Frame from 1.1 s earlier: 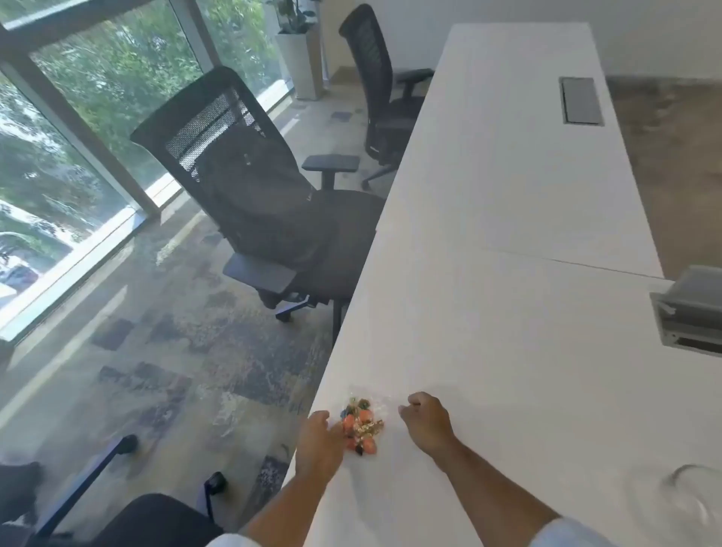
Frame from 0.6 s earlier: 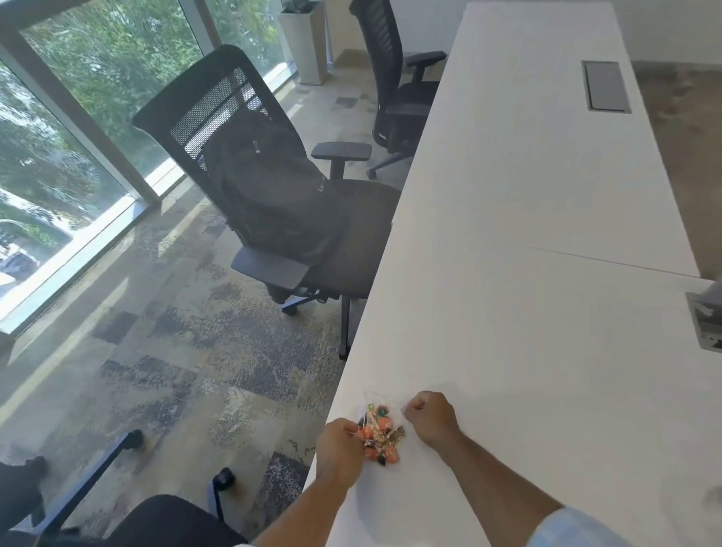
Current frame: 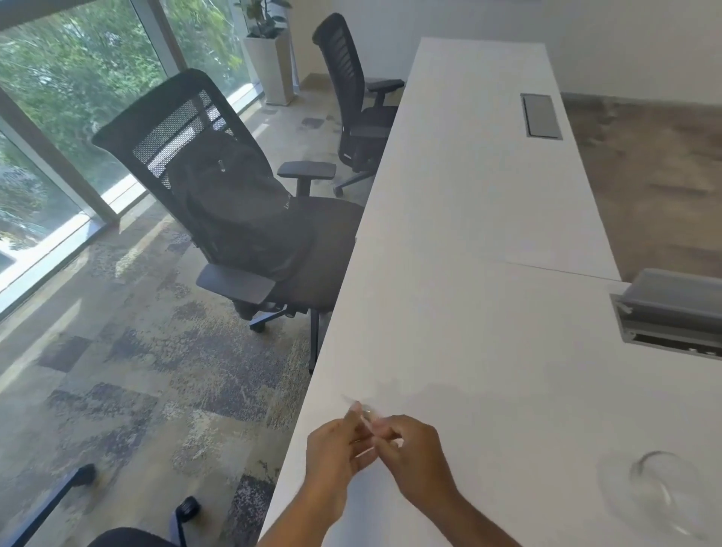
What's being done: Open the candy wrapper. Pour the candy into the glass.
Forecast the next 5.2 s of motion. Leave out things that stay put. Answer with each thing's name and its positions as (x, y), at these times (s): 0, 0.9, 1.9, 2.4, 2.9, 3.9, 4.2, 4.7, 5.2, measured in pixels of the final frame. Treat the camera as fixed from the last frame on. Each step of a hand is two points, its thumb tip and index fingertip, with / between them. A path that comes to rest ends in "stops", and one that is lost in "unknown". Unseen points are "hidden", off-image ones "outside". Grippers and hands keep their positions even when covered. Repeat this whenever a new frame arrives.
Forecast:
clear plastic wrapper bag: (364, 422) (490, 461) (551, 470) (550, 478) (587, 488) (651, 494) (662, 510) (692, 523) (707, 533)
bunch of orange candies: hidden hidden (533, 455) (526, 465) (561, 476) (606, 488) (617, 500) (642, 513) (665, 494)
left hand: (361, 408)/(376, 430) (496, 480)/(484, 500) (519, 447)/(534, 465) (524, 470)/(542, 488) (516, 487)/(526, 437) (662, 518)/(664, 505) (643, 509)/(660, 508) (671, 519)/(689, 520) (691, 522)/(708, 527)
right hand: (377, 436)/(371, 439) (501, 456)/(495, 470) (584, 467)/(586, 483) (575, 484)/(580, 498) (606, 471)/(610, 490) (659, 529)/(652, 512) (674, 546)/(667, 530) outside/(690, 538) outside/(699, 533)

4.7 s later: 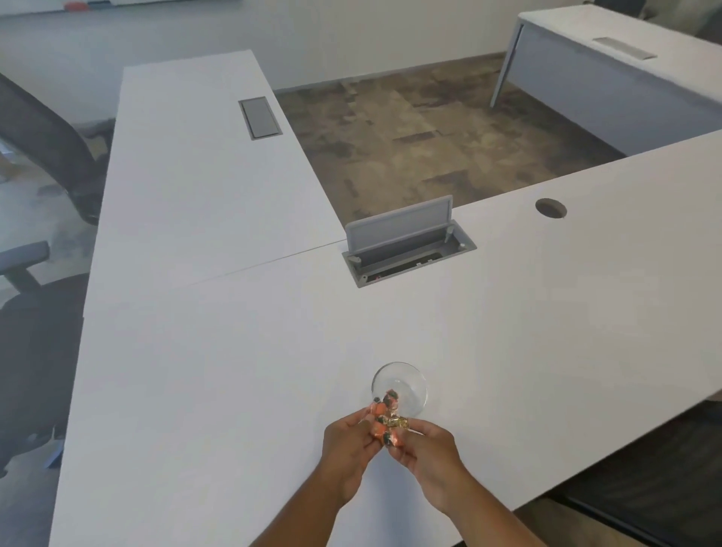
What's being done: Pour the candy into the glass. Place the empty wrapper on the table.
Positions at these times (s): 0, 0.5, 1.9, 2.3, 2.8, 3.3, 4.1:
clear plastic wrapper bag: (388, 416) (396, 418) (321, 424) (278, 451) (160, 536) outside outside
bunch of orange candies: (387, 421) (400, 394) stops
left hand: (376, 423)/(388, 415) (383, 418)/(395, 413) (287, 396)/(302, 420) (238, 430)/(253, 444) (101, 526)/(119, 528) (85, 544)/outside outside/(133, 518)
right hand: (396, 436)/(390, 428) (401, 428)/(395, 420) (343, 376)/(339, 395) (300, 400)/(301, 420) (264, 464)/(281, 425) (273, 503)/(289, 449) (281, 504)/(291, 446)

